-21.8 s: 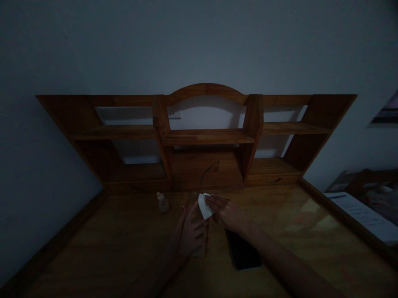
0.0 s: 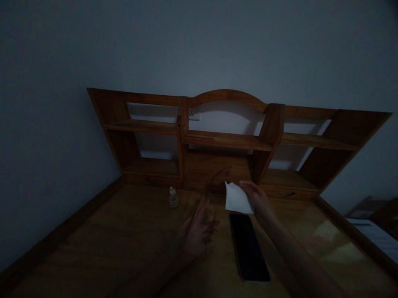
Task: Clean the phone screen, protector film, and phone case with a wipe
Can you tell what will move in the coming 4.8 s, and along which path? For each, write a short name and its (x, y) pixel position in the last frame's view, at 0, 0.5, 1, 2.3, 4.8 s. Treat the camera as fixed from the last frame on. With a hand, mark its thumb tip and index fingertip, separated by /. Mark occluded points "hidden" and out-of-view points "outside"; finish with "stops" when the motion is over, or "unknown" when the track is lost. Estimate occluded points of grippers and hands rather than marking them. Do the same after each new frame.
white wipe: (238, 199) (238, 194) (228, 195) (212, 206) (198, 255)
clear phone case: (200, 228) (208, 235) (213, 233) (207, 234) (200, 227)
left hand: (201, 211)/(212, 206) (212, 229)/(216, 216) (209, 221)/(219, 216) (199, 209)/(210, 210) (195, 206)/(209, 204)
right hand: (241, 183)/(239, 183) (244, 182)/(240, 181) (232, 193)/(229, 183) (225, 220)/(209, 203) (203, 274)/(186, 273)

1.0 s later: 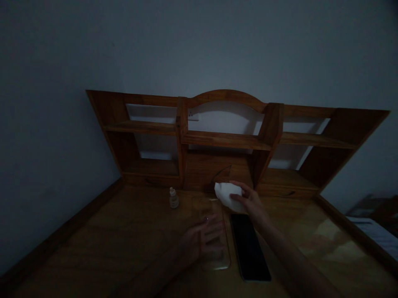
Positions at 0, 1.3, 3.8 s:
white wipe: (228, 195) (212, 206) (198, 255)
clear phone case: (214, 233) (208, 234) (201, 227)
left hand: (209, 221)/(219, 216) (199, 209)/(211, 210) (196, 206)/(209, 204)
right hand: (232, 193)/(229, 182) (226, 220)/(209, 203) (204, 274)/(187, 273)

